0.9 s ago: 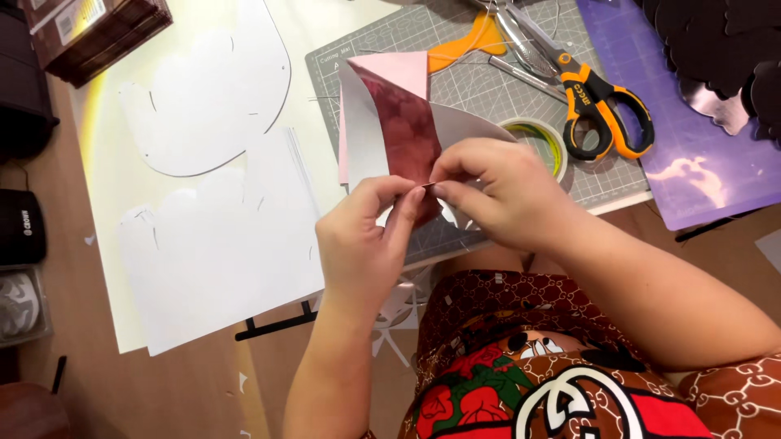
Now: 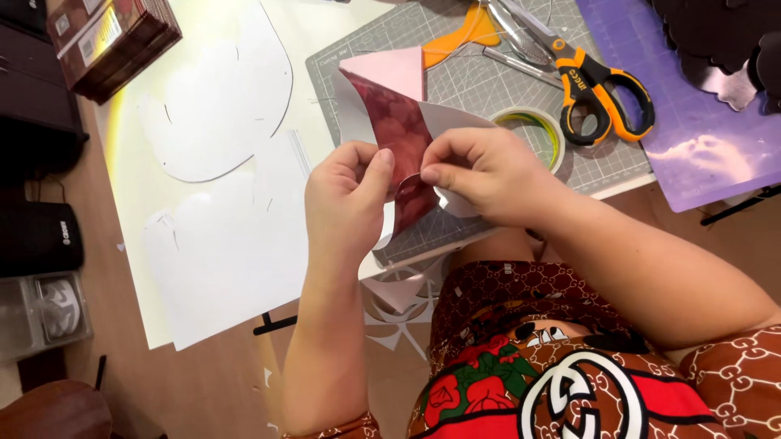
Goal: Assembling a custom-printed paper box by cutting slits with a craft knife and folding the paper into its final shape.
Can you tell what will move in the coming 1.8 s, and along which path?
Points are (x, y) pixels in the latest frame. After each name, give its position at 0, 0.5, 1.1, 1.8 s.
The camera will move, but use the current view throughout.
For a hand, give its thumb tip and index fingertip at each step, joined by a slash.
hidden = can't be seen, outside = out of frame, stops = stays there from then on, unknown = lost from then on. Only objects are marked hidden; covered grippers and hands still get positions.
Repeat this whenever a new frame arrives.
red printed paper box piece with white flaps: (400, 141) (400, 141) (399, 140) (377, 147)
left hand: (381, 155)/(393, 165) (379, 159)/(389, 172) (377, 160)/(389, 171) (392, 206)/(371, 172)
right hand: (424, 169)/(421, 170) (423, 167)/(421, 167) (422, 166)/(421, 167) (414, 171)/(418, 142)

